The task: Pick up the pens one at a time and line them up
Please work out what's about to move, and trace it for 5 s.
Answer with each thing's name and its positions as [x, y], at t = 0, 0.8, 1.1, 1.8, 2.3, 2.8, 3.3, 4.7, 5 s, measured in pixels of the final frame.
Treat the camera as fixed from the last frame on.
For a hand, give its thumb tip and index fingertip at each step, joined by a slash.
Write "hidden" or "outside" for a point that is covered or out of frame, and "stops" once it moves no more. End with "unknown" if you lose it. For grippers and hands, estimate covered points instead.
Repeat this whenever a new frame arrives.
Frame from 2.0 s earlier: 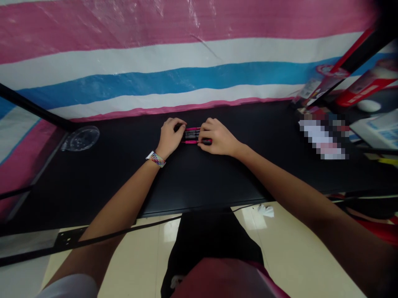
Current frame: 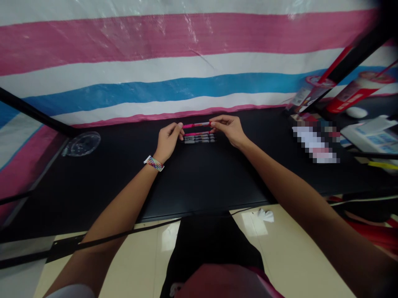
left hand: [183, 124]/[183, 134] [181, 124]/[181, 126] [182, 123]/[181, 140] [187, 127]/[185, 120] [187, 129]/[188, 128] [188, 129]/[189, 127] [188, 127]/[187, 125] [192, 128]/[190, 126] [192, 129]/[191, 127]
right hand: [210, 123]/[210, 121] [216, 120]/[217, 117] [210, 127]/[210, 122] [209, 127]/[209, 123] [209, 126]/[209, 123] [209, 127]/[209, 123] [216, 119]/[203, 118] [217, 113]/[205, 114] [217, 113]/[204, 113]

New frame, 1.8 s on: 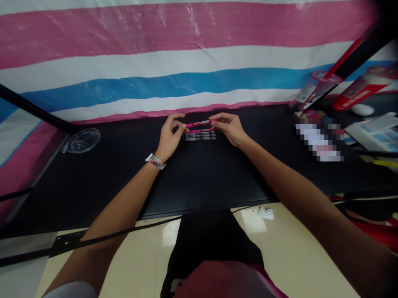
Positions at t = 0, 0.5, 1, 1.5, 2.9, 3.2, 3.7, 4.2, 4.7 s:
left hand: [188, 124]/[185, 117] [188, 126]/[189, 125] [189, 126]/[190, 124] [189, 123]/[188, 122] [193, 125]/[191, 123] [193, 126]/[192, 124] [192, 124]/[190, 121] [186, 125]/[189, 123] [183, 123]/[185, 120]
right hand: [210, 124]/[210, 120] [210, 123]/[211, 120] [210, 124]/[211, 120] [217, 115]/[205, 115] [219, 110]/[207, 111] [219, 109]/[206, 110] [216, 110]/[207, 114] [212, 125]/[206, 126] [217, 122]/[209, 120]

